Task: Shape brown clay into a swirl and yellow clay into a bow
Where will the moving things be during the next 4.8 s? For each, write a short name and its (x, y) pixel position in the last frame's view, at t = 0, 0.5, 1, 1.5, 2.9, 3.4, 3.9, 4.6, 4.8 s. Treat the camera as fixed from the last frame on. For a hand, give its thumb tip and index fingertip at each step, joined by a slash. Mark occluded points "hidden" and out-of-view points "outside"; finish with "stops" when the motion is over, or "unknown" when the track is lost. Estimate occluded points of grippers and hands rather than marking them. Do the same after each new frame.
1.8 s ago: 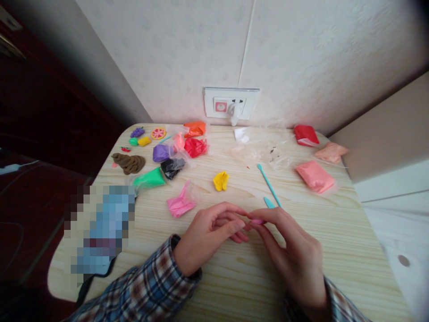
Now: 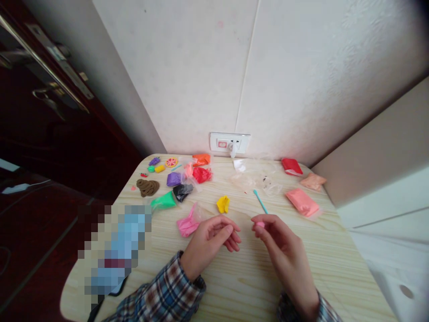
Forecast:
small piece of pink clay: (260, 224) (256, 229) (249, 232) (249, 230) hidden hidden hidden (250, 242) (249, 241)
left hand: (239, 224)/(239, 233) (241, 226)/(240, 233) (243, 231)/(241, 234) (242, 235)/(240, 234) (255, 245)/(253, 244) (252, 248)/(250, 246) (252, 245)/(251, 242) (257, 247)/(253, 244) (257, 244)/(258, 244)
right hand: (258, 225)/(253, 224) (257, 225)/(247, 231) (249, 230)/(245, 233) (252, 233)/(242, 231) (247, 243)/(241, 235) (245, 245)/(238, 237) (247, 244)/(238, 234) (248, 245)/(242, 235) (251, 244)/(245, 234)

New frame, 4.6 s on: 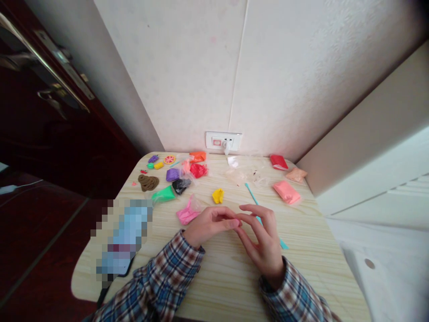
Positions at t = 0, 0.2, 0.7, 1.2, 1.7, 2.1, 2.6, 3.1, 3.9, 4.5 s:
small piece of pink clay: (239, 222) (238, 222) (240, 224) (238, 227) (239, 227) (236, 221) (231, 213) (237, 219) (238, 221) (235, 219)
left hand: (244, 224)/(242, 225) (245, 222)/(246, 224) (244, 225)/(244, 225) (244, 228)/(244, 228) (244, 227)/(243, 225) (243, 223)/(237, 223) (234, 210)/(240, 214) (243, 220)/(244, 222) (243, 216)/(239, 224) (245, 222)/(239, 223)
right hand: (238, 225)/(233, 217) (240, 224)/(236, 216) (241, 226)/(236, 218) (240, 228)/(236, 222) (239, 227)/(235, 220) (237, 225)/(234, 217) (246, 219)/(245, 203) (240, 222)/(238, 217) stops

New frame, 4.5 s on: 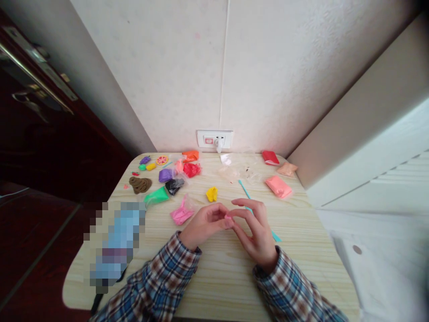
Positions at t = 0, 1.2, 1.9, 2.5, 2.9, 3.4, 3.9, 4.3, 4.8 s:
small piece of pink clay: (228, 216) (222, 213) (230, 217) (234, 219) (231, 221) (233, 226) (237, 229) (234, 225) (233, 224)
left hand: (237, 219)/(232, 220) (231, 212)/(226, 210) (235, 216)/(233, 215) (244, 232)/(229, 228) (241, 225)/(231, 233) (237, 223)/(228, 233) (244, 229)/(231, 232) (244, 237)/(232, 219) (238, 228)/(235, 224)
right hand: (233, 220)/(229, 216) (239, 216)/(235, 210) (235, 215)/(235, 233) (233, 218)/(238, 234) (234, 221)/(234, 237) (247, 211)/(240, 231) (238, 219)/(240, 238) (236, 219)/(240, 237) (244, 212)/(240, 232)

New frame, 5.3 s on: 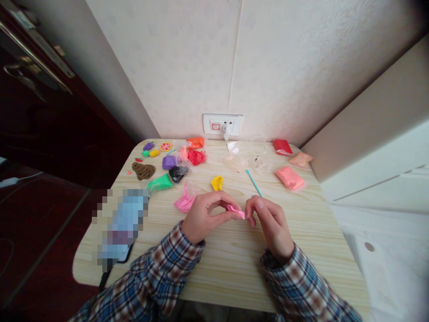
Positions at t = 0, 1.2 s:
right hand: (254, 201)/(246, 221) (241, 218)/(234, 210)

